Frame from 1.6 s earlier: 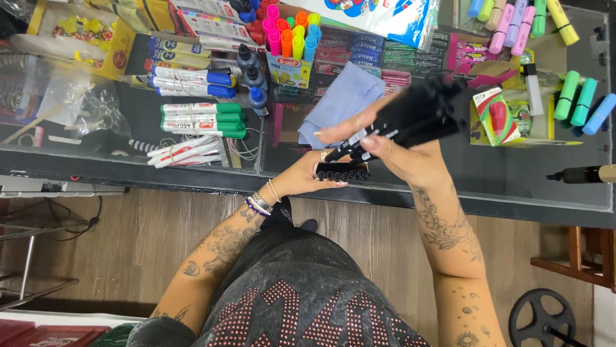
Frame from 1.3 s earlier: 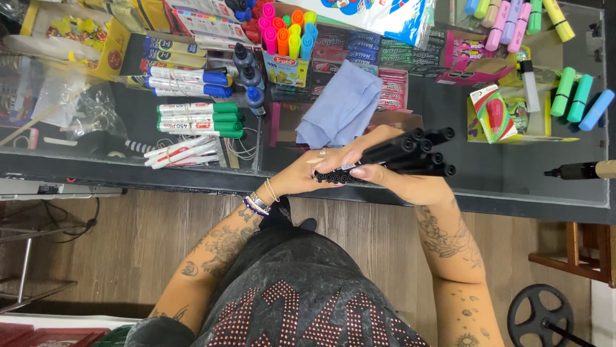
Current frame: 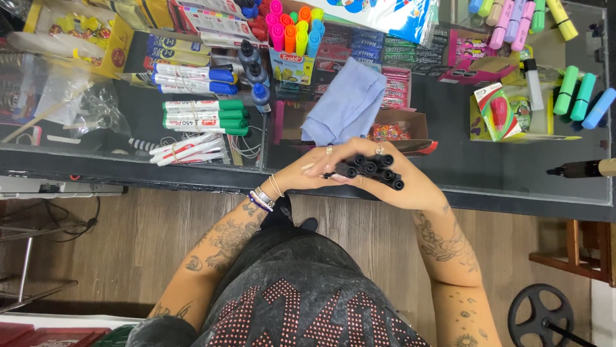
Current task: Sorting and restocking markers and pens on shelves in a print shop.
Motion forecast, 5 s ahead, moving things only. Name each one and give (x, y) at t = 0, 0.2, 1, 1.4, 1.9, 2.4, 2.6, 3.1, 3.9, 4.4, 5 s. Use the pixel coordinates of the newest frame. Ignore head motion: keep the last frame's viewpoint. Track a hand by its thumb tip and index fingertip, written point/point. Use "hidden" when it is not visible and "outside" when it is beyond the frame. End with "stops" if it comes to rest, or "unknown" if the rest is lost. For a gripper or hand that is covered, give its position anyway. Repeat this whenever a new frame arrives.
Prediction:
white box of black pens: (337, 175) (339, 176) (335, 162) (336, 163) (335, 163) (332, 162) (332, 161) (318, 163) (212, 57) (197, 52) (197, 52)
bunch of black pens: (371, 171) (371, 174) (348, 148) (343, 150) (336, 153) (332, 155) (334, 159) hidden hidden hidden hidden
left hand: (349, 179)/(353, 156) (349, 179)/(353, 156) (344, 176)/(348, 168) (341, 178)/(350, 162) (346, 179)/(356, 159) (348, 180)/(354, 168) (348, 175)/(358, 161) (316, 180)/(311, 154) (207, 67)/(208, 40) (180, 76)/(175, 84) (449, 130)/(469, 111)
right hand: (328, 178)/(314, 165) (328, 177)/(315, 171) (348, 160)/(343, 113) (348, 149)/(341, 137) (350, 149)/(328, 137) (355, 179)/(344, 135) (328, 170)/(325, 148) (371, 165)/(402, 130) (381, 153)/(390, 142) (454, 161)/(429, 175) (485, 152)/(492, 132)

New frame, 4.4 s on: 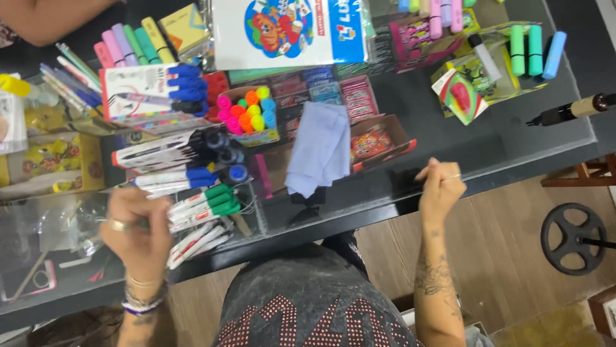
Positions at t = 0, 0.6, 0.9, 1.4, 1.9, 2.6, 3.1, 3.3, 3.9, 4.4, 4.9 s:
light blue cloth: (320, 147) (320, 147) (320, 147) (320, 147) (320, 147) (320, 147) (320, 147) (320, 147) (315, 135) (331, 178) (359, 197)
red and green blister pack: (457, 97) (467, 104) (517, 115) (519, 121) stops
pink highlighter: (456, 13) (456, 13) (456, 13) (456, 13) (444, 70) (426, 149) (424, 149) (424, 149) (424, 149) (424, 146) (355, 207)
blue highlighter: (403, 6) (403, 6) (403, 6) outside (379, 21) (364, 124) (371, 133) stops
lime yellow highlighter: (414, 6) (414, 6) (414, 6) outside (393, 16) (381, 116) (380, 123) stops
beige highlighter: (424, 8) (424, 8) (424, 8) outside (404, 18) (393, 120) stops
pink highlighter: (435, 18) (435, 18) (435, 18) (425, 11) (412, 25) (406, 121) stops
green highlighter: outside outside outside outside (429, 12) (423, 113) stops
pastel yellow highlighter: outside outside outside outside (455, 31) (433, 110) stops
bunch of green, teal and blue highlighters: (535, 51) (535, 51) (535, 51) (535, 51) (535, 51) (535, 51) (524, 29) (527, 23) (456, 89) (461, 113) (461, 113)
left hand: (161, 197)/(159, 205) (420, 153)/(432, 128) (442, 142)/(443, 107) (441, 50)/outside (439, 82)/(425, 10) (438, 175)/(407, 115) (414, 174)/(394, 145) (361, 166)/(345, 148) (316, 154)/(305, 144) (317, 189)/(334, 178) (348, 205)/(350, 190)
right hand: (436, 160)/(419, 179) (462, 136)/(462, 117) (507, 141)/(514, 120) outside (420, 34)/(417, 12) (507, 60)/(538, 30) (505, 41)/(539, 26) (511, 37)/(550, 7) (451, 108)/(458, 76) (419, 162)/(437, 162) (364, 244)/(363, 218)

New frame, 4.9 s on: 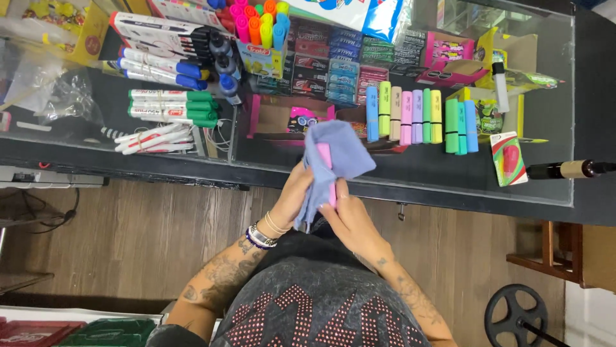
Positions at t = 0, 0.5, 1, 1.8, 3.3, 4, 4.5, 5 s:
light blue cloth: (335, 162) (305, 172) (306, 191) (315, 190) (248, 177) (277, 192) (296, 193) (282, 147)
pink highlighter: (327, 172) (296, 143) (317, 159) (334, 149) (309, 135) (295, 119) stops
blue highlighter: (372, 114) (372, 114) (372, 114) (372, 114) (372, 114) (359, 118) (359, 151) (314, 191)
left hand: (321, 165)/(330, 155) (300, 168)/(308, 169) (305, 176)/(308, 166) (316, 183)/(313, 154) (258, 190)/(247, 171) (254, 159)/(300, 170) (265, 168)/(302, 194) (265, 141)/(273, 134)
right hand: (322, 206)/(331, 185) (308, 204)/(323, 218) (317, 161)/(312, 148) (327, 149)/(334, 134) (307, 122)/(320, 105) (360, 138)/(366, 117) (361, 157)/(373, 154) (314, 201)/(322, 199)

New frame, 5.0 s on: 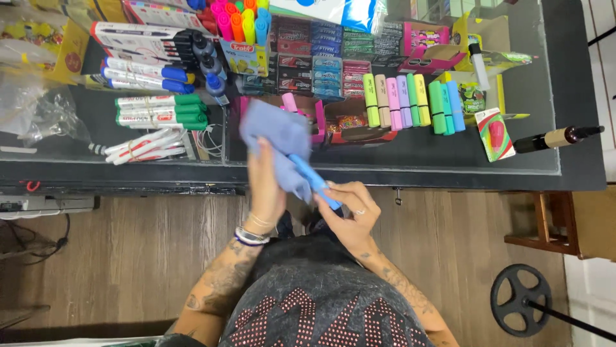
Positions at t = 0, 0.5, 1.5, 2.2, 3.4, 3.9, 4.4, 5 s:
light blue cloth: (278, 143) (266, 170) (310, 141) (281, 148) (249, 115) (328, 176) (500, 124) (481, 135)
blue highlighter: (315, 181) (308, 132) stops
lime yellow highlighter: (371, 100) (371, 100) (292, 142) (318, 129) stops
beige highlighter: (382, 100) (382, 100) (382, 100) (382, 100) (345, 128) (332, 129) stops
left hand: (260, 139)/(268, 132) (244, 168)/(259, 164) (294, 155)/(295, 136) (255, 151)/(264, 134) (233, 134)/(230, 114) (319, 197)/(315, 166) (387, 213)/(394, 185) (139, 45)/outside
right hand: (315, 194)/(323, 190) (324, 136)/(339, 124) (300, 171)/(310, 169) (351, 127)/(365, 123) (344, 147)/(355, 160) (339, 193)/(350, 150) (511, 125)/(533, 118) (407, 118)/(436, 100)

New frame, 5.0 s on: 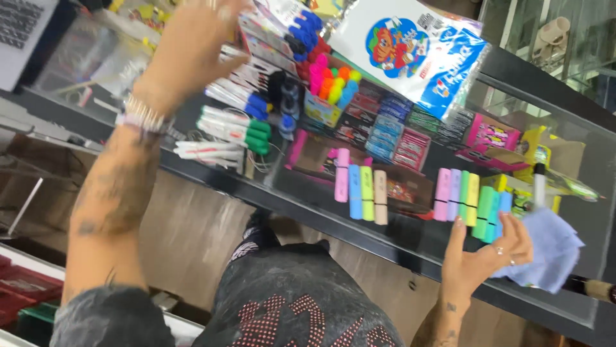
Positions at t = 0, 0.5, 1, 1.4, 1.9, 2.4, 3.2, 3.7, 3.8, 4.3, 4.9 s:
box of blue markers: (284, 27) (284, 27) (300, 24) outside (307, 148) (331, 223) (322, 198) (359, 198) (367, 207) outside outside
box of red markers: (284, 56) (284, 56) (284, 56) (284, 56) (284, 56) (290, 40) (288, 41) outside (297, 29) outside outside
left hand: (255, 74)/(258, 30) (228, 57)/(224, 26) (270, 51)/outside (268, 19)/outside (245, 131)/(285, 63) (277, 43)/(304, 34) (273, 47)/(284, 32) (249, 44)/(283, 2) (270, 88)/(304, 46) outside outside
right hand: (463, 217)/(500, 213) (296, 168)/(305, 160) (280, 154)/(287, 145) (278, 159)/(287, 152) (281, 162)/(306, 156) (299, 212)/(337, 209) (290, 189)/(323, 185) (315, 193)/(345, 185) (323, 205)/(354, 197) outside outside

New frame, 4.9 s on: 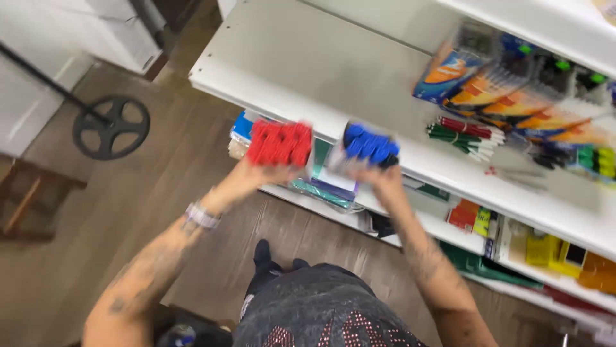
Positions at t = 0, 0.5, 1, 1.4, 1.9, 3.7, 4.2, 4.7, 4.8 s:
white box of black pens: outside outside outside outside outside outside (252, 269) (355, 80) (360, 77)
box of blue markers: (363, 154) (390, 78) (404, 60) (402, 64) stops
box of red markers: (281, 149) (355, 68) (366, 56) (365, 60) (355, 63) hidden (361, 40) stops
left hand: (295, 172)/(291, 154) (351, 92)/(349, 61) (367, 73)/(371, 43) (362, 74)/(366, 50) (361, 78)/(357, 63) unknown
right hand: (350, 174)/(361, 149) (387, 100)/(419, 49) (438, 72)/(445, 40) (488, 54)/(464, 33) (447, 118)/(464, 85) outside (338, 277)/(320, 273) (423, 248)/(410, 234) (422, 248)/(411, 234)

